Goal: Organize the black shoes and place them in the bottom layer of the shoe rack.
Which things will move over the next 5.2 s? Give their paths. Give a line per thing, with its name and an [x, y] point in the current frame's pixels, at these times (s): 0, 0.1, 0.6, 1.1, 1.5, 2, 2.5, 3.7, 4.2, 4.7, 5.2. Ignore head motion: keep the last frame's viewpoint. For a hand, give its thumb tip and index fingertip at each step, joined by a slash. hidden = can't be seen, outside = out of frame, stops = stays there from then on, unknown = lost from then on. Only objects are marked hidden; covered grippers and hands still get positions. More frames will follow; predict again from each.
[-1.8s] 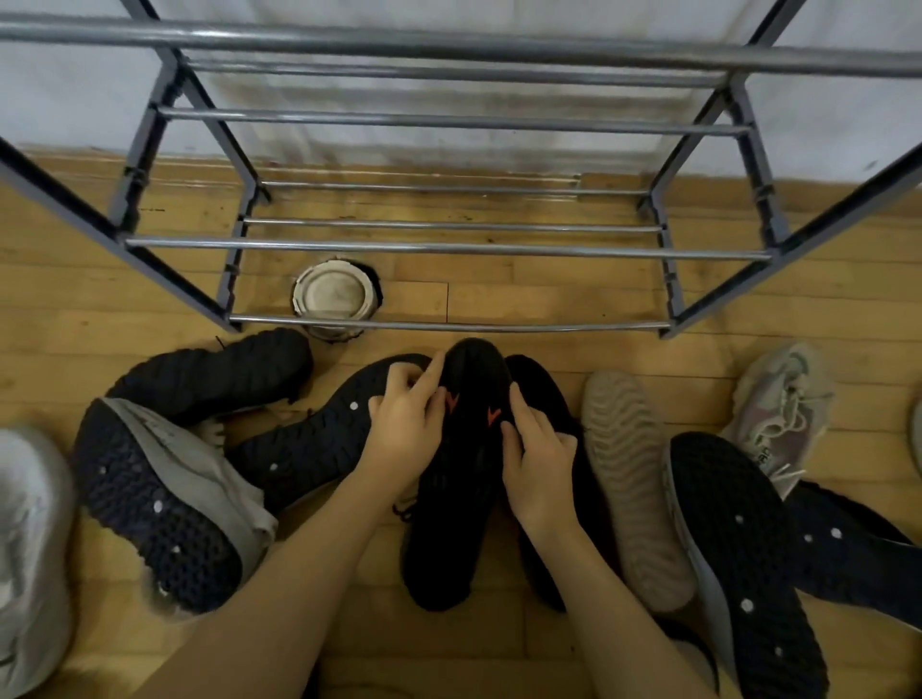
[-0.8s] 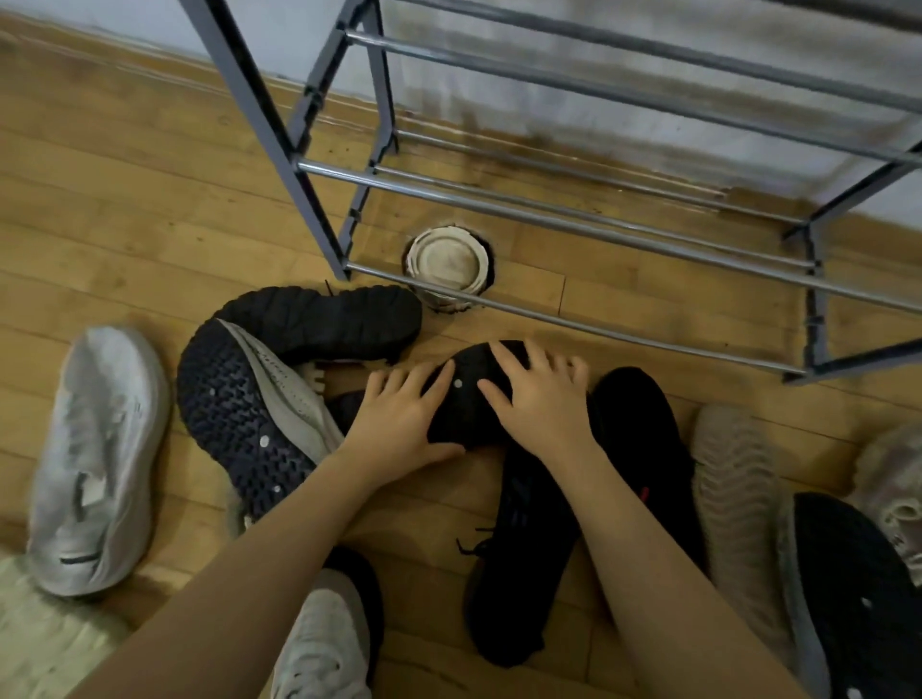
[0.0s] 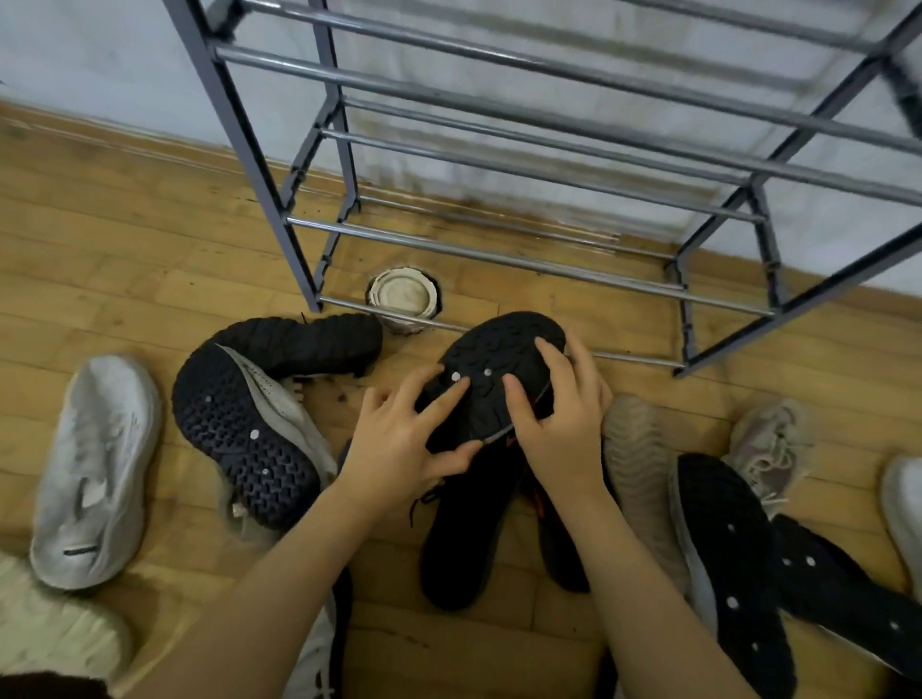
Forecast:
black sneaker with green stripes: [473, 392] [492, 439] [492, 465] [461, 439] [431, 401] [424, 403] [412, 406] stops
white knit sneaker with dark sole: [252, 435] [252, 435] [252, 435] [252, 435] [252, 435] [252, 435] [260, 432] [484, 361] [477, 425] [458, 431] [505, 436]
left hand: [477, 438]/[463, 381] [503, 463]/[494, 409] [487, 467]/[478, 423] [467, 494]/[445, 414] [443, 461]/[428, 413] [425, 434]/[415, 405] [272, 418]/[242, 380] [476, 385]/[448, 327] [468, 409]/[436, 367] [448, 416]/[429, 379] [488, 432]/[488, 393]
right hand: [511, 370]/[534, 341] [544, 395]/[558, 363] [503, 416]/[511, 372] [491, 448]/[501, 416] [465, 415]/[471, 377] [457, 403]/[452, 380] [336, 392]/[335, 365] [512, 428]/[512, 396] [518, 449]/[529, 420] [477, 451]/[499, 412] [525, 470]/[538, 440]

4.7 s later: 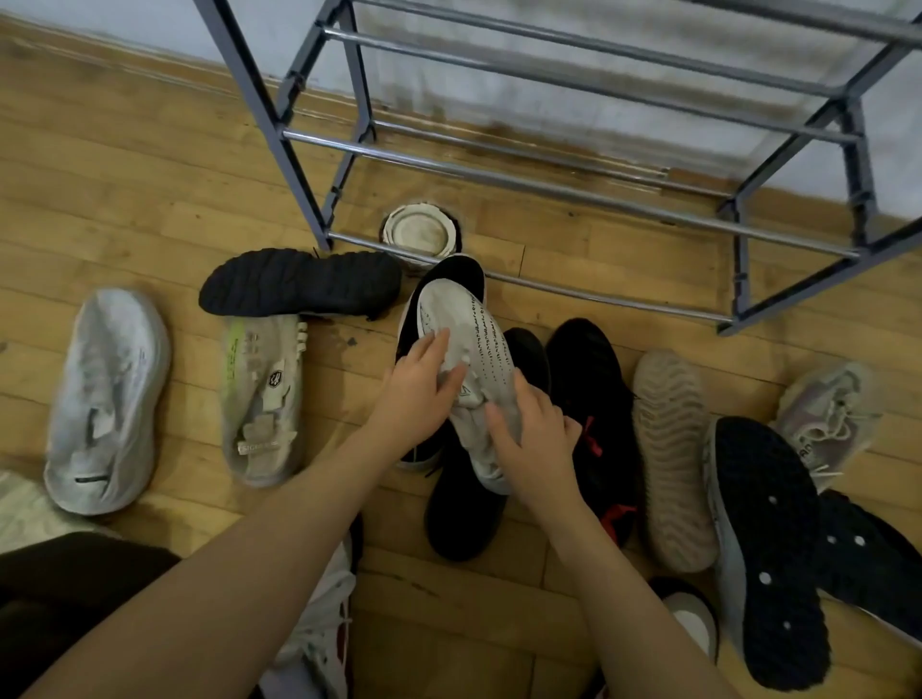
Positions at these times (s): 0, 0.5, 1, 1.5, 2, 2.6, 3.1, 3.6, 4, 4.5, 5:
white knit sneaker with dark sole: [473, 382] [525, 391] [523, 376] stops
white slip-on shoe with black lettering: [107, 401] [107, 401] [107, 401] [107, 401] [96, 392] [78, 366] [327, 344] [407, 358] [369, 346] stops
black sneaker with grey pattern: [300, 284] [300, 284] [300, 284] [300, 284] [300, 284] [300, 284] [300, 284] [300, 284] [300, 284] [288, 278] [258, 281]
left hand: [461, 364]/[442, 324] [503, 382]/[505, 341] [405, 281]/[408, 243] [37, 270]/[43, 233] [87, 387]/[59, 358] [79, 356]/[48, 320] [328, 328]/[309, 280] [403, 343]/[409, 316] [322, 310]/[310, 272] [264, 286]/[245, 261] [255, 277]/[251, 245]
right hand: [490, 402]/[517, 362] [541, 425]/[559, 394] [473, 316]/[487, 275] [140, 264]/[158, 237] [129, 370]/[138, 331] [140, 324]/[140, 279] [395, 323]/[408, 279] [445, 357]/[455, 332] [353, 292]/[363, 251] [347, 292]/[353, 267] [287, 315]/[307, 296]

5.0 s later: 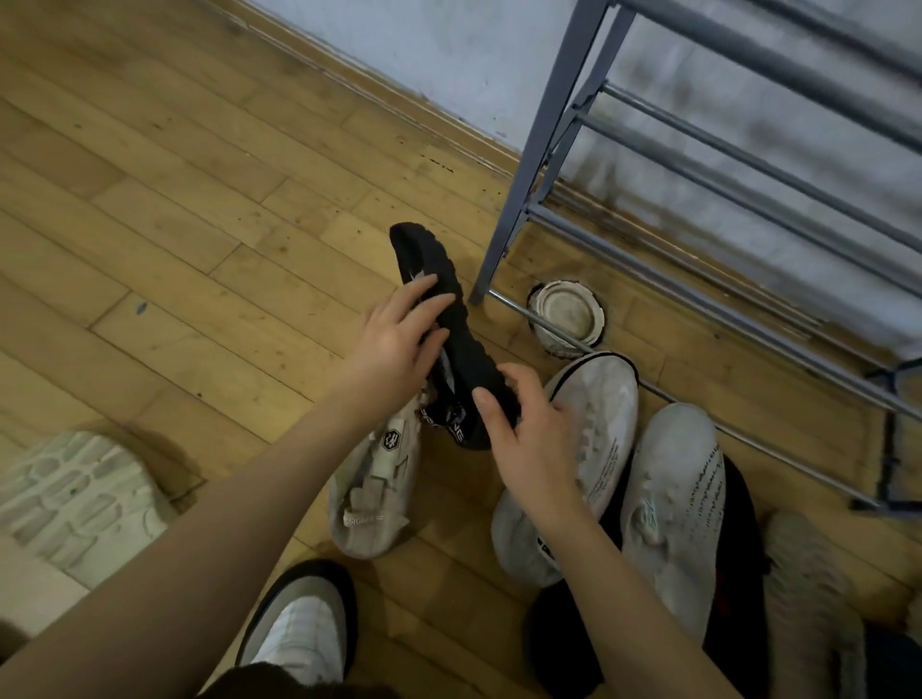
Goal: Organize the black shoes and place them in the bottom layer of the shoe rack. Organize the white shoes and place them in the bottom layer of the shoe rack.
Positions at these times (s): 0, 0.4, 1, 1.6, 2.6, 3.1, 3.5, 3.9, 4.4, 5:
black sneaker with grey pattern: [452, 339] [469, 352] [482, 329] [700, 472] [833, 670] stops
white knit sneaker with dark sole: outside outside outside outside outside outside outside outside [885, 695] [884, 690]
left hand: [447, 332]/[447, 296] [470, 378]/[462, 332] [486, 330]/[474, 281] [643, 430]/[651, 352] [885, 673]/[868, 612] outside outside outside [886, 579]/[886, 513] [863, 634]/[881, 560]
right hand: [479, 386]/[490, 365] [498, 403]/[506, 369] [522, 363]/[512, 331] [728, 516]/[731, 461] outside outside outside outside [896, 679]/[904, 623] [889, 691]/[899, 643]

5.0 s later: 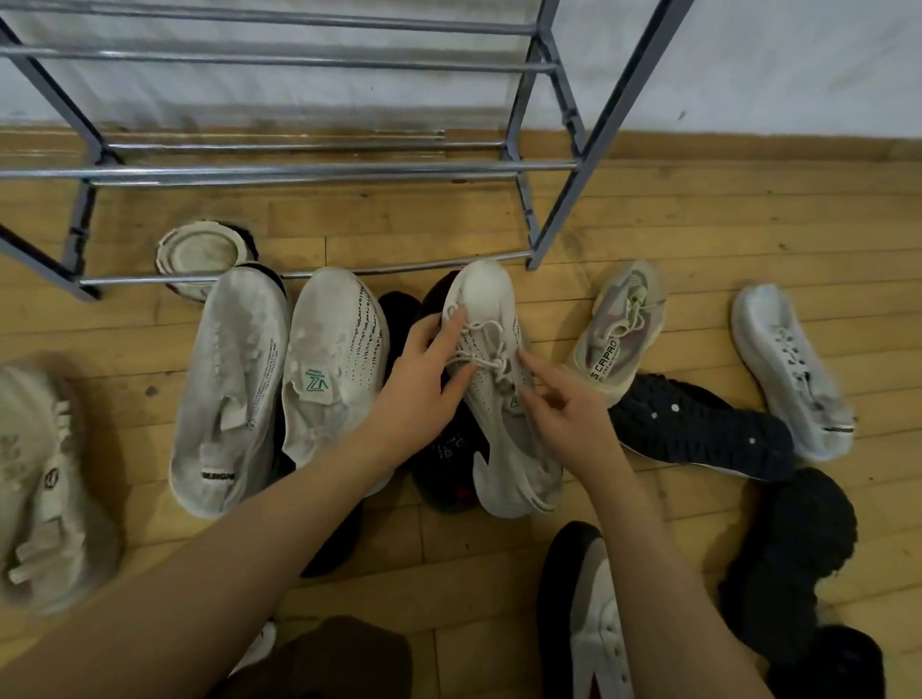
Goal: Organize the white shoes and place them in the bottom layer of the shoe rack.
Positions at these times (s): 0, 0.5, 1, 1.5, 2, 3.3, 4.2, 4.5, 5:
white knit sneaker with dark sole: [336, 378] [336, 378] [336, 378] [336, 378] [334, 382] [260, 312] [216, 173] [214, 183] [212, 186]
white slip-on shoe with black lettering: [230, 391] [230, 391] [230, 391] [230, 391] [230, 391] [230, 391] [230, 391] [230, 391] [248, 410]
white knit sneaker with dark sole: [500, 389] [384, 354] [176, 388] [173, 386] [188, 402] [124, 337] [136, 192] [122, 194] [125, 197]
left hand: [476, 361]/[461, 298] [350, 291]/[330, 232] [166, 327]/[175, 300] [242, 420]/[224, 350] [233, 484]/[245, 429] [175, 402]/[176, 364] [178, 251]/[172, 211] [168, 270]/[137, 222] [221, 316]/[220, 290]
right hand: [520, 386]/[518, 348] [422, 349]/[422, 302] [224, 387]/[212, 344] [259, 450]/[282, 383] [321, 476]/[306, 448] [235, 414]/[237, 359] [198, 237]/[199, 207] [214, 253]/[257, 213] [251, 305]/[265, 272]

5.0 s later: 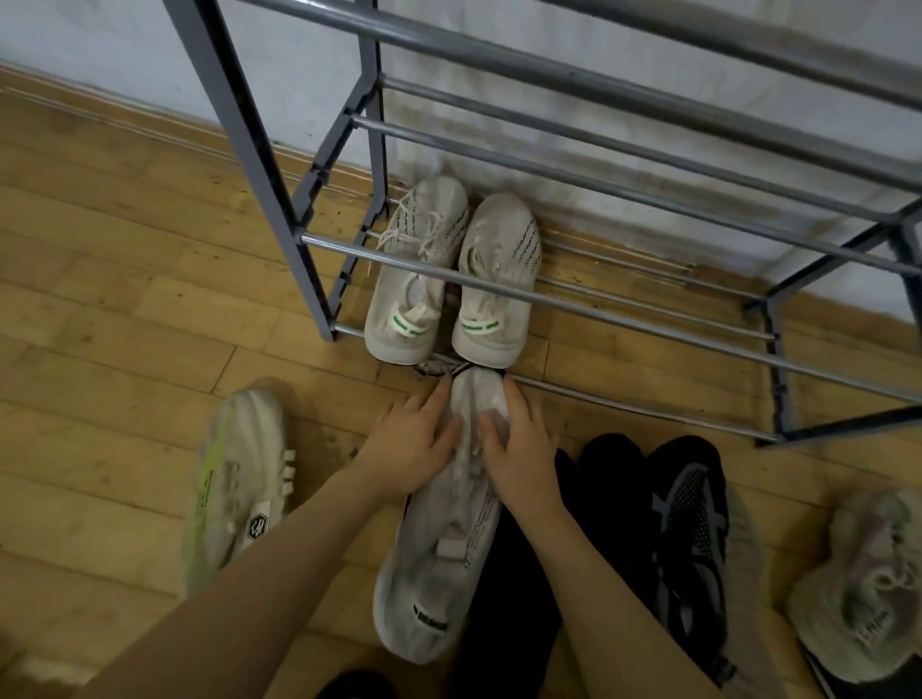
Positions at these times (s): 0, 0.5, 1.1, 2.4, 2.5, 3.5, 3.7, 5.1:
white slip-on shoe with black lettering: [447, 519] [426, 480] stops
white slip-on shoe with black lettering: outside outside outside outside outside outside outside [833, 579]
left hand: [460, 415]/[450, 374] [425, 390]/[412, 341] [422, 350]/[426, 306] outside outside outside outside [796, 582]/[794, 531]
right hand: [485, 408]/[502, 374] [475, 398]/[490, 356] [474, 362]/[480, 334] outside outside outside outside [860, 634]/[861, 583]

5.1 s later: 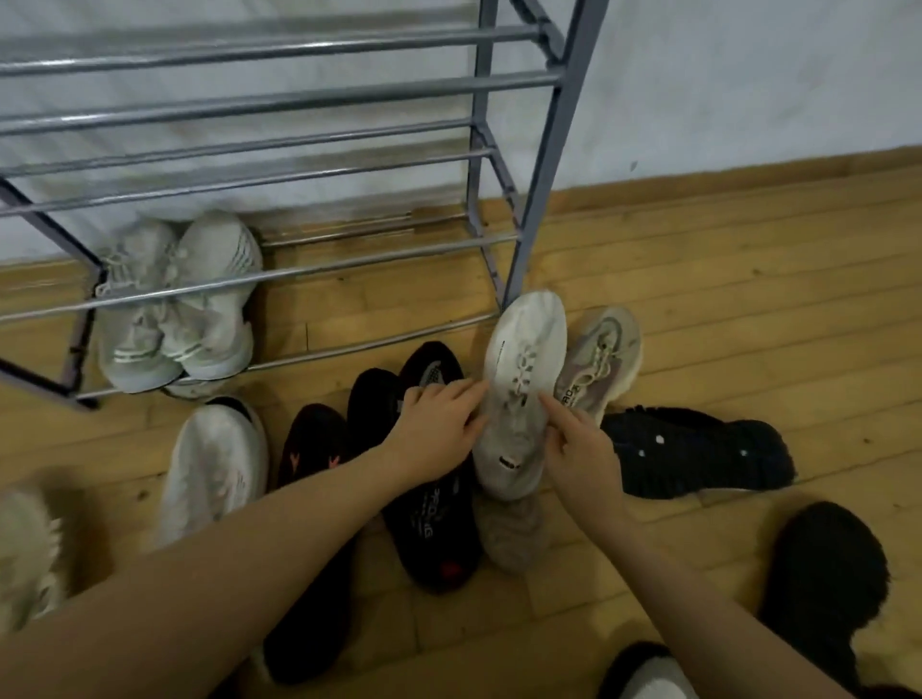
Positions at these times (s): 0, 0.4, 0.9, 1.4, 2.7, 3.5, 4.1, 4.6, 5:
white slip-on shoe with black lettering: [210, 483] [210, 483] [210, 483] [210, 483] [231, 537] [366, 439] [427, 426] [423, 420] [426, 413]
white slip-on shoe with black lettering: [519, 395] [517, 398] [514, 376] [335, 445] [325, 462] [325, 462] [325, 462] [334, 449] [316, 442]
left hand: [488, 410]/[489, 375] [492, 383]/[495, 354] [483, 365]/[478, 322] [310, 443]/[298, 400] [188, 487]/[175, 456] [313, 384]/[301, 347] [383, 386]/[383, 358] [391, 539]/[366, 453] [349, 516]/[346, 457]
right hand: [546, 424]/[539, 388] [529, 396]/[544, 371] [541, 388]/[544, 352] [370, 434]/[364, 401] [223, 474]/[229, 428] [376, 367]/[375, 337] [432, 380]/[435, 356] [377, 510]/[381, 451] [397, 492]/[392, 444]

